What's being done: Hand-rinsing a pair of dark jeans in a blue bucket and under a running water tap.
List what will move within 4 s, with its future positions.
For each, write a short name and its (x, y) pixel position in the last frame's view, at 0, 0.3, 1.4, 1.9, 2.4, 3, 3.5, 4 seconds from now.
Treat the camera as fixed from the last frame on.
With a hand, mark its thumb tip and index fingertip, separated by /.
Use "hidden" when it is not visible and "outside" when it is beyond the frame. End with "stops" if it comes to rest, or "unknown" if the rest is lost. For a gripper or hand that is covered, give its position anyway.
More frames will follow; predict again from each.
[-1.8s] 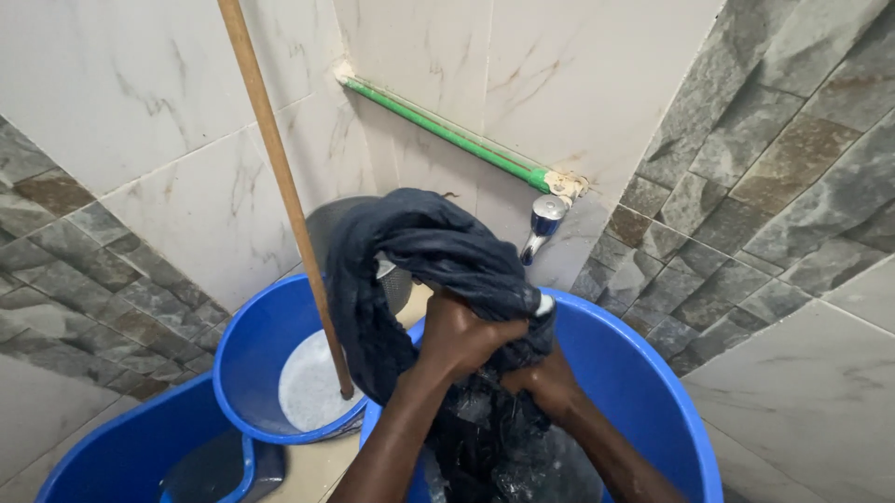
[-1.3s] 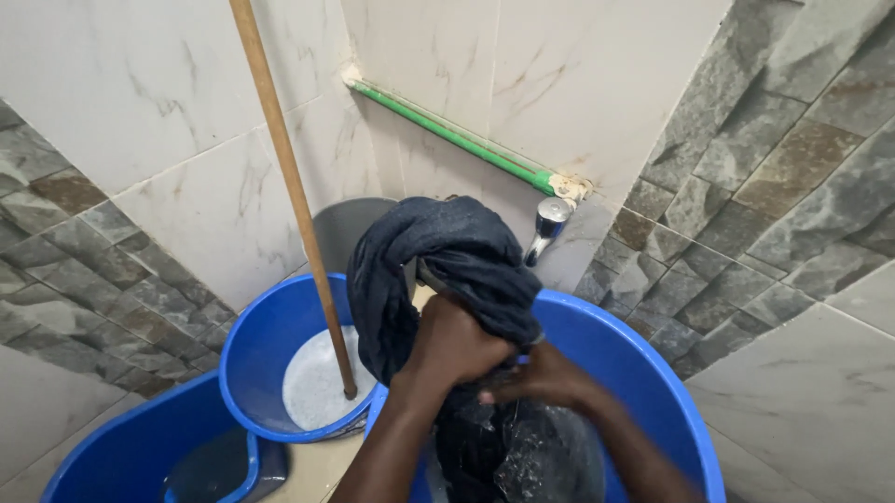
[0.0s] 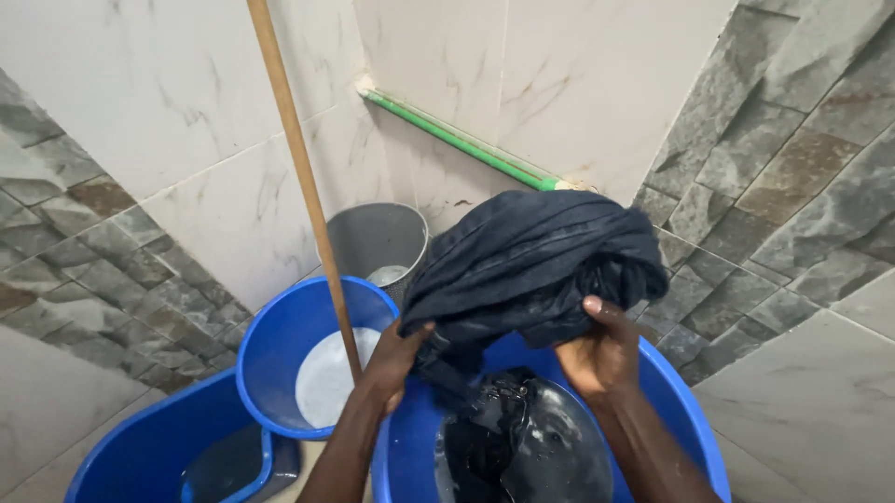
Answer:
dark blue jeans: (531, 265) (482, 287) hidden hidden hidden hidden hidden hidden
black jeans with white pocket linings: (489, 433) (489, 433) (489, 433) (472, 425) (474, 424) (555, 452) (513, 377) (550, 385)
left hand: (440, 315)/(436, 304) (408, 328)/(386, 300) unknown
right hand: (583, 301)/(572, 264) (537, 330)/(525, 297) (503, 379)/(503, 361) (491, 408)/(501, 390) (511, 363)/(512, 362) (533, 354)/(543, 355) (554, 364)/(570, 318) (568, 312)/(573, 339)

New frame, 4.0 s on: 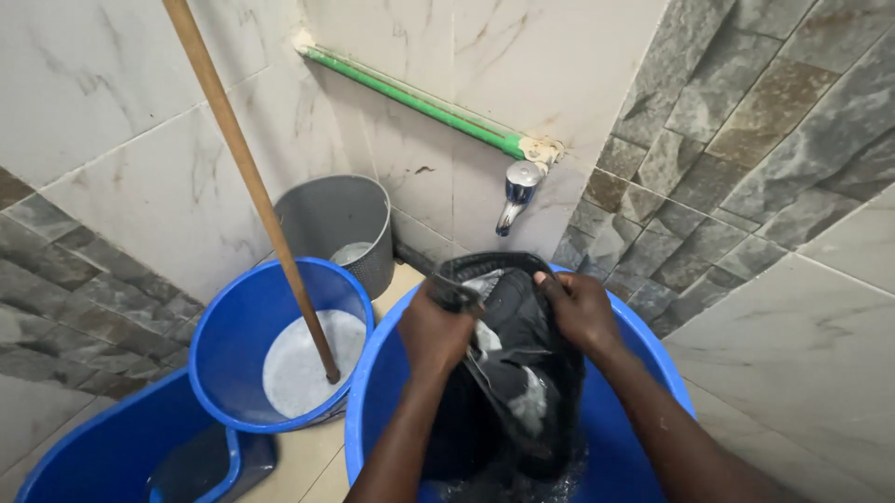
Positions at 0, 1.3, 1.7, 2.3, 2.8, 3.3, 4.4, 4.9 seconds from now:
black jeans with white pocket linings: (517, 363) (508, 345) (494, 338) (511, 325) (514, 324) (490, 327) (459, 308) (457, 297)
left hand: (485, 311)/(462, 293) (452, 275)/(455, 269) (410, 279)/(419, 267) (416, 274)/(413, 281) (512, 277)/(497, 289) (501, 286)/(499, 289) (493, 267)/(489, 264) (501, 252)/(478, 257)
right hand: (539, 276)/(546, 302) (528, 323)/(525, 286) (550, 295)/(552, 312) (582, 253)/(577, 276) (505, 265)/(499, 288) (509, 237)/(533, 250) (512, 202)/(489, 175) (526, 214)/(512, 139)

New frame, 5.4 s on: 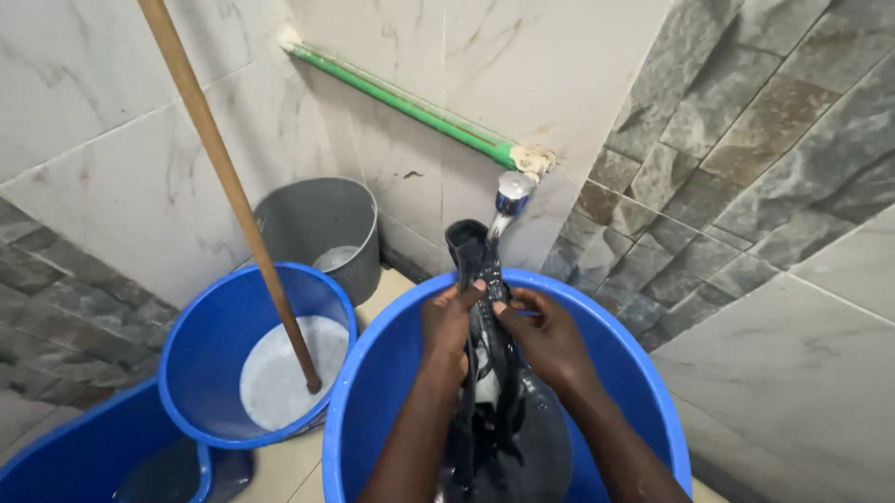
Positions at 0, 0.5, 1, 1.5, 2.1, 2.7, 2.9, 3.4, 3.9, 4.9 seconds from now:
black jeans with white pocket linings: (489, 361) (493, 354) (514, 362) (513, 362) (515, 355) (519, 356) (520, 354) (522, 349) (514, 340) (512, 323)
left hand: (489, 281)/(489, 282) (481, 283)/(486, 284) (488, 279)/(488, 288) (469, 284)/(473, 291) (441, 280)/(450, 290) (469, 272)/(473, 270) (481, 270)/(487, 267) (492, 318)/(478, 305) (456, 271)/(468, 282) (464, 299)/(462, 276)
right hand: (493, 306)/(508, 292) (512, 291)/(509, 294) (541, 288)/(536, 294) (527, 270)/(534, 292) (564, 254)/(554, 272) (524, 268)/(534, 285) (486, 287)/(501, 293) (525, 259)/(540, 275) (540, 233)/(556, 258) (521, 248)/(534, 258)

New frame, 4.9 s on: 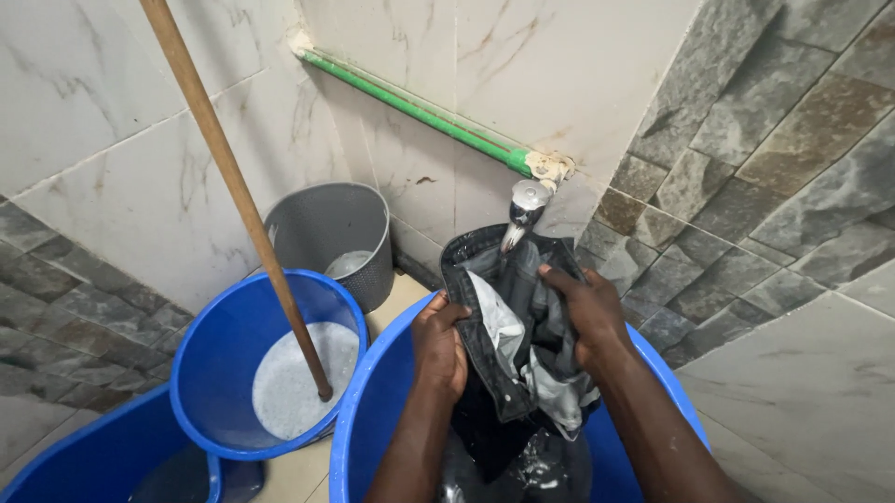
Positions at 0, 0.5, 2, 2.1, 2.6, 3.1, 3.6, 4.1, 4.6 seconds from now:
black jeans with white pocket linings: (520, 338) (519, 338) (520, 377) (520, 376) (508, 367) (508, 368) (502, 364) (500, 358) (492, 352)
left hand: (470, 312)/(469, 286) (460, 296)/(458, 275) (545, 335)/(520, 300) (541, 334)/(519, 309) (493, 282)/(488, 288) (481, 292)/(475, 289) (476, 293)/(479, 286) (464, 282)/(467, 278) (448, 284)/(452, 276)
right hand: (530, 260)/(545, 270) (549, 256)/(556, 269) (511, 292)/(509, 265) (508, 293)/(506, 265) (500, 324)/(491, 286) (524, 237)/(557, 202) (521, 216)/(515, 178) (551, 294)/(559, 273) (513, 296)/(515, 300)

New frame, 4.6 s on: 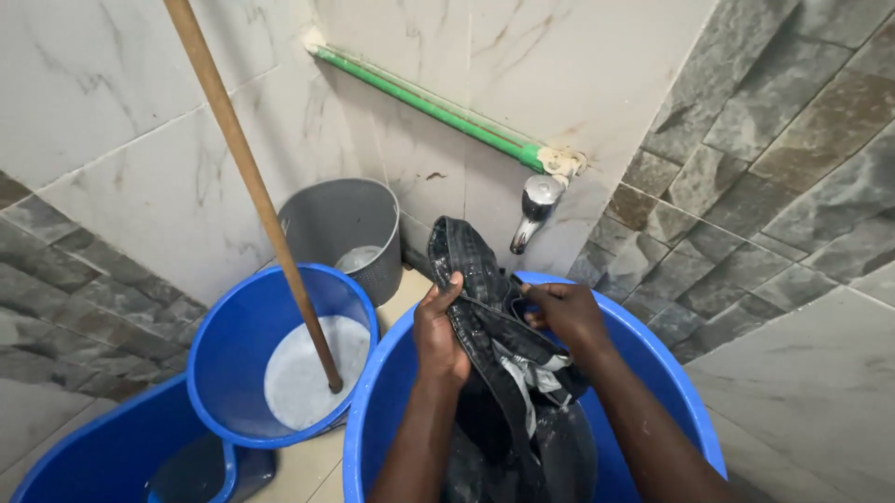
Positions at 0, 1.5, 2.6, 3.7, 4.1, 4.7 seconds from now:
black jeans with white pocket linings: (503, 342) (501, 352) (499, 349) (509, 349) (513, 356) (525, 348)
left hand: (461, 275)/(465, 267) (474, 282)/(464, 279) (481, 300)/(467, 281) (495, 263)/(471, 268) (494, 263)/(458, 277) (540, 344)/(530, 311)
right hand: (523, 288)/(526, 292) (526, 301)/(526, 289) (493, 272)/(489, 287) (534, 208)/(520, 184) (529, 221)/(568, 178) (557, 291)/(543, 310)

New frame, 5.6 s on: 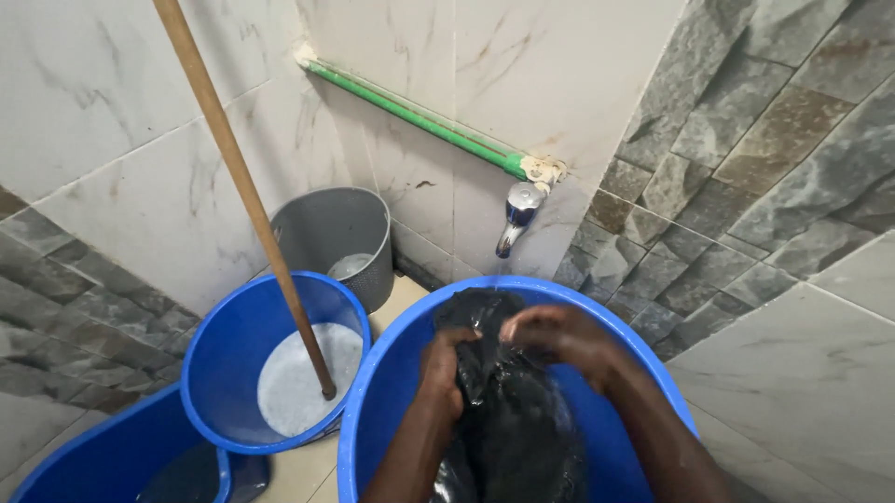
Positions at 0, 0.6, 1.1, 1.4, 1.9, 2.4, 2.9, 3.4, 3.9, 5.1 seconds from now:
black jeans with white pocket linings: (503, 377) (515, 366) (505, 359) (507, 331) (507, 327) (506, 329) (513, 333) (506, 346) (527, 351) (492, 354)
left hand: (482, 334)/(480, 326) (476, 319)/(495, 304) (494, 315)/(495, 314) (494, 300)/(494, 299) (485, 293)/(487, 289) (485, 297)/(484, 292) (499, 315)/(485, 295) (476, 294)/(474, 307) (529, 322)/(520, 325) (470, 281)/(484, 301)
right hand: (508, 330)/(507, 331) (526, 313)/(524, 307) (521, 342)/(523, 323) (515, 239)/(546, 207) (515, 218)/(499, 204) (527, 245)/(548, 183) (518, 272)/(540, 270) (519, 217)/(551, 197) (529, 268)/(517, 290) (498, 337)/(505, 287)

